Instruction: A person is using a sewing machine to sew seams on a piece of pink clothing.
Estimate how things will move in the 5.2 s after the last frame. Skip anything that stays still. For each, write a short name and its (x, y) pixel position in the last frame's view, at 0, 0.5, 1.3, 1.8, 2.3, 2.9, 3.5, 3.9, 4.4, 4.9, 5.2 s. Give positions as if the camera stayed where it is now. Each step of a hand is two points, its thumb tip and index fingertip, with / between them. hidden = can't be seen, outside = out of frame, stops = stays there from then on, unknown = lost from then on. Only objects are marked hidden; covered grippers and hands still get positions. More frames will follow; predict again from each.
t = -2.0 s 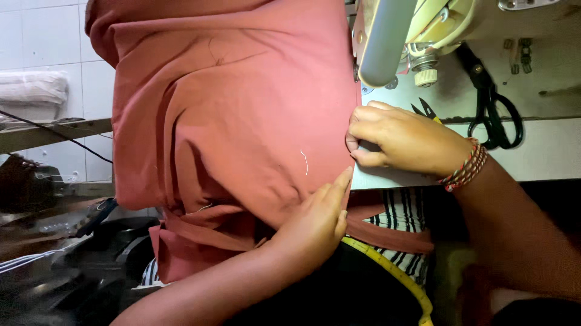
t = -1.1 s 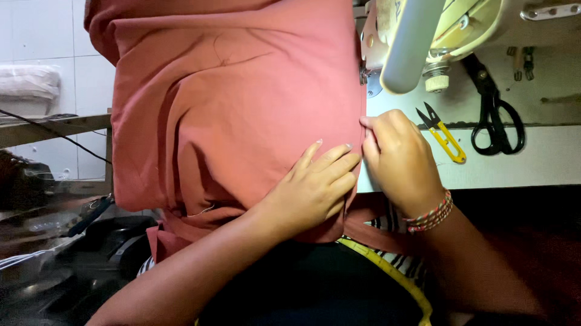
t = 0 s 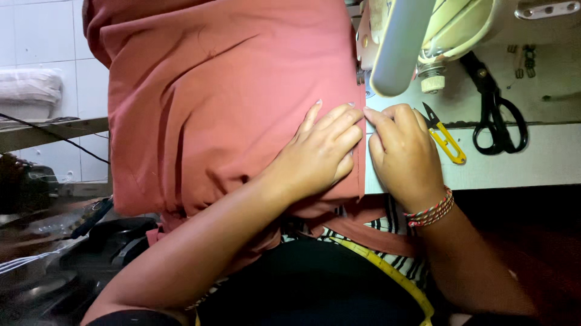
pink garment: (234, 113) (232, 112) (246, 133) (224, 119) (224, 122) (226, 123) (229, 126) (228, 125) (227, 123) (227, 118) (229, 115)
left hand: (348, 153)/(356, 139) (348, 128)/(356, 112) (236, 93)/(234, 54) (352, 207)/(354, 174) (338, 209)/(348, 174) (340, 211)/(346, 175) (348, 213)/(357, 179) (338, 207)/(352, 174) (346, 195)/(361, 175) (352, 178)/(356, 164) (352, 159)/(355, 149)
right hand: (377, 127)/(367, 113) (355, 165)/(366, 166) (341, 239)/(340, 251) (323, 235)/(320, 249) (361, 146)/(348, 141) (362, 150)/(357, 151) (362, 157)/(369, 157) (367, 129)/(372, 114) (365, 122)/(369, 115) (375, 121)/(367, 106) (375, 119)/(365, 105)

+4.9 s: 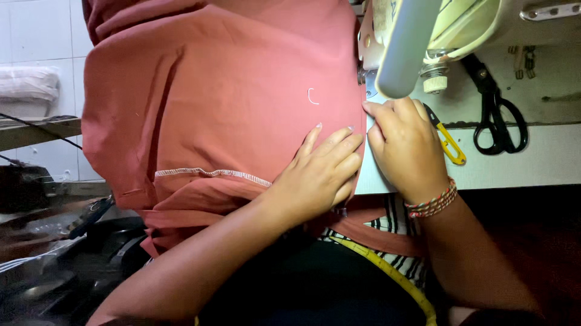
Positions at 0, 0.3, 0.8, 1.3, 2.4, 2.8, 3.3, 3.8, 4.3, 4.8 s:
pink garment: (227, 118) (228, 114) (230, 113) (231, 119) (249, 117) (237, 108) (277, 108) (276, 127) (256, 127) (249, 123)
left hand: (352, 178)/(356, 164) (352, 159)/(355, 149) (355, 141)/(356, 128) (348, 127)/(354, 110) outside outside outside (273, 147)/(264, 107) (236, 139)/(240, 102) (347, 199)/(355, 167)
right hand: (376, 121)/(367, 106) (375, 119)/(366, 104) (376, 108)/(367, 94) (354, 171)/(360, 172) (388, 188)/(375, 180) (383, 188)/(381, 191) (365, 216)/(350, 197) (447, 216)/(432, 202) (368, 218)/(354, 200) (388, 189)/(380, 181)

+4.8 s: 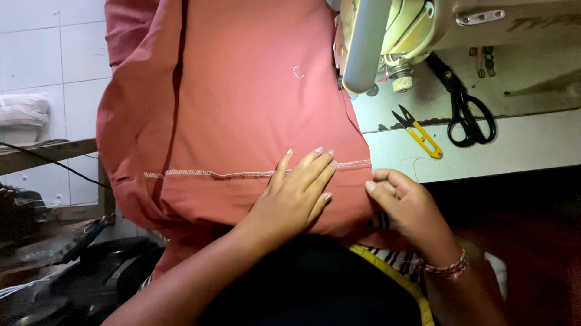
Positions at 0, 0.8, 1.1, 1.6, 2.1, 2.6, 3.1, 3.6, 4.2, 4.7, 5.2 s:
pink garment: (236, 131) (229, 131) (231, 131) (230, 127) (230, 126) (226, 126) stops
left hand: (332, 196)/(337, 165) (342, 189)/(337, 181) (357, 147)/(356, 150) (364, 142)/(358, 146) (374, 156)/(362, 160) (334, 194)/(348, 171) (329, 200)/(337, 175) (326, 201)/(336, 177) (324, 197)/(334, 179) (324, 198)/(335, 177) (326, 184)/(338, 161)
right hand: (371, 185)/(364, 178) (367, 174)/(368, 175) (366, 175)/(374, 170) (368, 175)/(375, 173) (375, 180)/(380, 182) (352, 183)/(351, 178) (342, 129)/(351, 129) (344, 119)/(352, 117) (345, 117)/(347, 116) (344, 115)/(345, 113) (343, 116)/(347, 108)

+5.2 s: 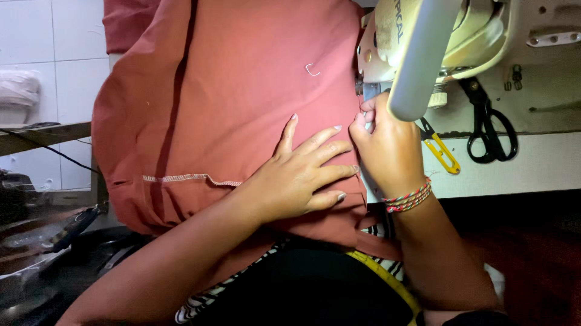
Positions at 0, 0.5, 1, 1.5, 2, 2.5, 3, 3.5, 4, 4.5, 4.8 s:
left hand: (341, 194)/(356, 171) (340, 195)/(354, 168) (342, 187)/(362, 157) (342, 156)/(361, 129) (351, 133)/(359, 129) (348, 128)/(358, 126) (346, 143)/(357, 131) (344, 146)/(356, 132) (340, 132)/(351, 118) (335, 113)/(348, 97) (326, 119)/(342, 99)
right hand: (363, 121)/(367, 113) (376, 139)/(361, 125) (374, 137)/(363, 121) (388, 128)/(374, 113) (372, 165)/(380, 164) (369, 161)/(375, 148) (365, 166)/(366, 154) (367, 161)/(366, 152) (364, 143)/(362, 137) (362, 131)/(360, 121) (362, 148)/(371, 128)

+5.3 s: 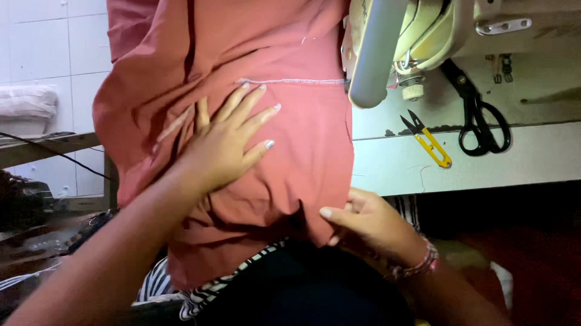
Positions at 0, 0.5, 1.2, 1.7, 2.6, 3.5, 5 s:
pink garment: (231, 122) (224, 123) (223, 129) (223, 128) (224, 128) (222, 123) (218, 121)
left hand: (269, 145)/(277, 108) (332, 207)/(334, 173) (307, 225)/(319, 191) (313, 224)/(322, 195) (324, 209)/(325, 204) (333, 192)/(341, 176) (333, 144)/(337, 128)
right hand: (323, 214)/(315, 208) (311, 233)/(310, 245) (336, 149)/(324, 150) (331, 178)/(329, 177) (344, 129)/(355, 124) (348, 117)/(349, 110) (343, 179)/(343, 160)

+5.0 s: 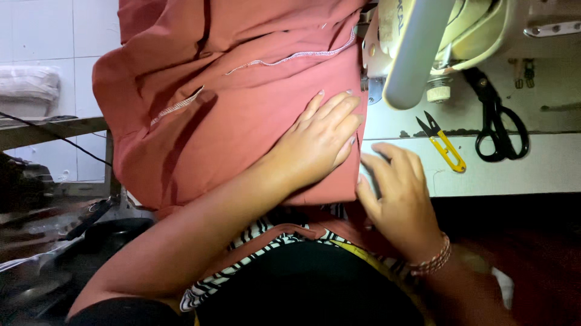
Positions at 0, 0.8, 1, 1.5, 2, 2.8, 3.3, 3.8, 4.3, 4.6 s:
left hand: (350, 140)/(356, 124) (288, 144)/(303, 116) (308, 153)/(322, 130) (326, 205)/(339, 177) (323, 215)/(341, 179) (326, 209)/(339, 180) (345, 214)/(357, 188) (344, 201)/(350, 191) (349, 195)/(355, 185) (345, 195)/(357, 181)
right hand: (360, 176)/(361, 157) (313, 206)/(310, 220) (308, 213)/(303, 226) (352, 189)/(347, 196) (370, 126)/(358, 128) (357, 167)/(348, 162) (363, 173)/(375, 175) (364, 136)/(378, 123) (367, 115)/(378, 112) (370, 115)/(373, 111)

